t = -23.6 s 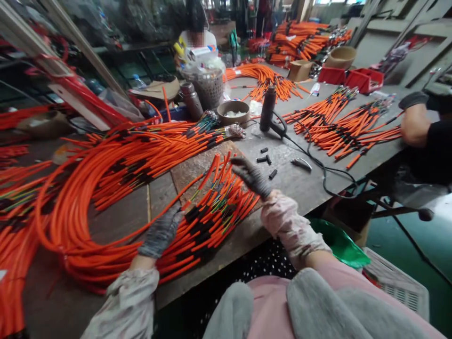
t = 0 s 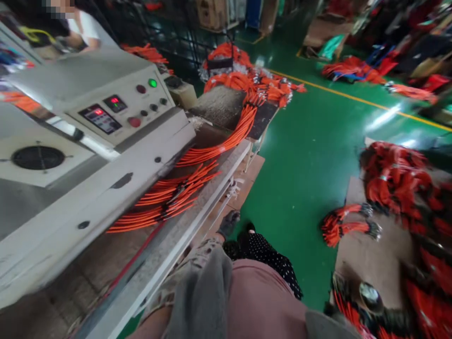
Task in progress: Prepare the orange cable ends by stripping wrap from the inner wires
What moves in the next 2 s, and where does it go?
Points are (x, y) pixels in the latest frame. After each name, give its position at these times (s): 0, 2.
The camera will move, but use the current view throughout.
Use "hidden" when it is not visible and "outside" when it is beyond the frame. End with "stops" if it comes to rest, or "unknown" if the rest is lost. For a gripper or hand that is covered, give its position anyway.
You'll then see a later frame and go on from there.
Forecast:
tied bundle of orange cables: (237, 137) (242, 85)

